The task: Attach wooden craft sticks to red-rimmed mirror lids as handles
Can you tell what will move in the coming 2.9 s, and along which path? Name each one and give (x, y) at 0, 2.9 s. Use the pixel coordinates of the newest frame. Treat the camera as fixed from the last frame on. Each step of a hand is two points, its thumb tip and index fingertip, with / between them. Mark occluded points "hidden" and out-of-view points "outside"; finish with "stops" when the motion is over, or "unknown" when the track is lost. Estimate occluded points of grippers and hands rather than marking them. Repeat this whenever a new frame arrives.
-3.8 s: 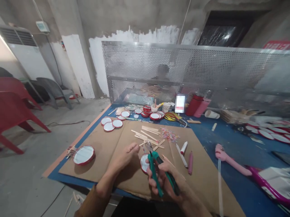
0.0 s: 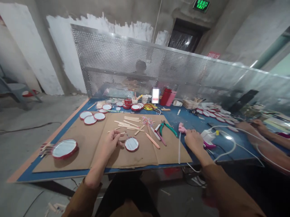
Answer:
pink hot glue gun: (184, 130) (138, 149)
right hand: (195, 135)/(195, 134) (142, 156)/(142, 156)

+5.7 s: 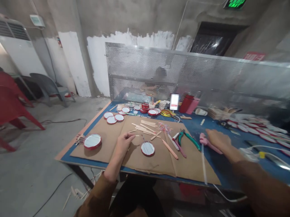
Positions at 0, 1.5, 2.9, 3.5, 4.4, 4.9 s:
red-rimmed mirror lid with handle: (148, 148) (146, 150) (142, 153) stops

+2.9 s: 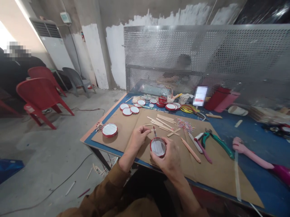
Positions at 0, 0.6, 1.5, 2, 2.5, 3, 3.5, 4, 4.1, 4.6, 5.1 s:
red-rimmed mirror lid with handle: (158, 148) (157, 148) (157, 148) (157, 148) (157, 148) (157, 148) (157, 148) (157, 148) (157, 148) (162, 139) (161, 140)
left hand: (159, 130)/(158, 132) (159, 131)/(159, 132) (159, 131)/(159, 133) (160, 131)/(159, 133) (160, 131)/(159, 133) (162, 133)/(160, 131) (161, 132)/(160, 133) (160, 131)/(160, 132) (160, 131)/(160, 131) (165, 133)/(163, 137) (165, 138)/(163, 142)
right hand: (161, 150)/(169, 138) (161, 151)/(169, 138) (161, 151)/(168, 138) (161, 151)/(167, 138) (161, 150)/(167, 138) (161, 150)/(168, 138) (162, 150)/(168, 138) (162, 150)/(169, 138) (162, 150)/(168, 138) (164, 140)/(176, 129) (178, 139)/(180, 133)

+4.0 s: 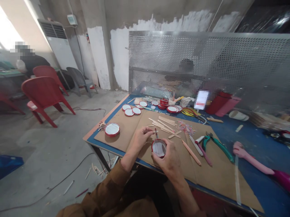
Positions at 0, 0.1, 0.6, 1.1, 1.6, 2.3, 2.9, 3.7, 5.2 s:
red-rimmed mirror lid with handle: (159, 149) (159, 149) (164, 140) (162, 141) (162, 142) (162, 144) (162, 145) (161, 142) (162, 145)
wooden craft stick: hidden hidden hidden hidden (171, 134) (167, 137) (166, 137) (163, 149) (177, 134)
left hand: (162, 133)/(161, 133) (162, 132)/(161, 133) (167, 134)/(164, 138) (166, 139)/(164, 143) (165, 143)/(165, 143) (165, 141)/(166, 143) (165, 142)/(166, 143) (164, 141)/(163, 143) (165, 142)/(165, 145)
right hand: (163, 151)/(170, 139) (163, 151)/(170, 139) (165, 141)/(178, 131) (179, 140)/(182, 135) (187, 131)/(187, 133) (178, 135)/(177, 137) (179, 138)/(179, 139) (173, 151)/(172, 154) (187, 133)/(185, 136)

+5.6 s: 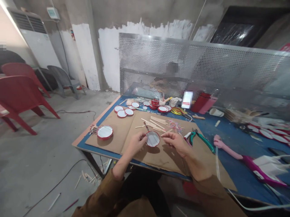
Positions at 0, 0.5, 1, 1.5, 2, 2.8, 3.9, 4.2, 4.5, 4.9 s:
red-rimmed mirror lid with handle: (153, 139) (150, 137) (149, 135) (116, 120) (114, 123) stops
wooden craft stick: hidden hidden hidden hidden hidden (168, 132) (167, 137) (165, 137) (161, 134) (158, 130)
peach-colored craft pen: (190, 156) (190, 156) (190, 156) (190, 156) (190, 156) (185, 142) stops
left hand: (155, 138)/(155, 140) (152, 136)/(152, 138) (153, 135)/(152, 137) (151, 144)/(152, 145) (151, 143)/(150, 147) unknown
right hand: (171, 139)/(169, 138) (157, 142)/(161, 126) (155, 138)/(157, 123) (125, 125)/(126, 117) (128, 125)/(127, 119) (191, 150)/(189, 150) (163, 154)/(162, 156) (173, 151)/(171, 155) (201, 127)/(199, 129) (215, 133)/(211, 133)

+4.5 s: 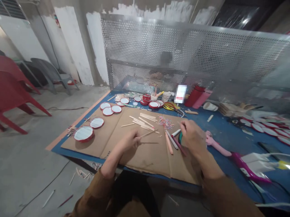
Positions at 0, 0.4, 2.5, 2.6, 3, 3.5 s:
wooden craft stick: (147, 133) (143, 129) (143, 136) (151, 132) (153, 128) (153, 128)
left hand: (149, 139)/(148, 140) (148, 137)/(146, 141) (148, 145)/(146, 150) (146, 141)/(144, 147) stops
right hand: (189, 125)/(188, 126) (205, 130)/(201, 130) unknown

